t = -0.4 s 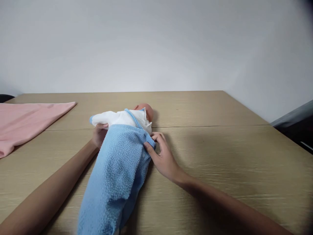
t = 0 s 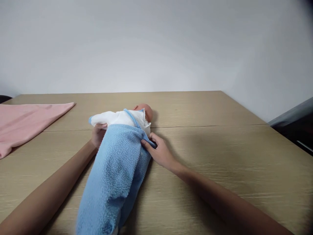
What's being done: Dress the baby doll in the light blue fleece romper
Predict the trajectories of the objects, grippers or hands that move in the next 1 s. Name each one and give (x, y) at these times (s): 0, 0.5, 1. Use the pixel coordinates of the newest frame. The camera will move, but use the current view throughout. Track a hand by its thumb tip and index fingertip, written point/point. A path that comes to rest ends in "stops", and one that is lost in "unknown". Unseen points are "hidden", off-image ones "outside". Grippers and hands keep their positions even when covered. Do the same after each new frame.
right hand: (141, 140)/(145, 143) (147, 148)/(146, 148) (146, 144)/(149, 146)

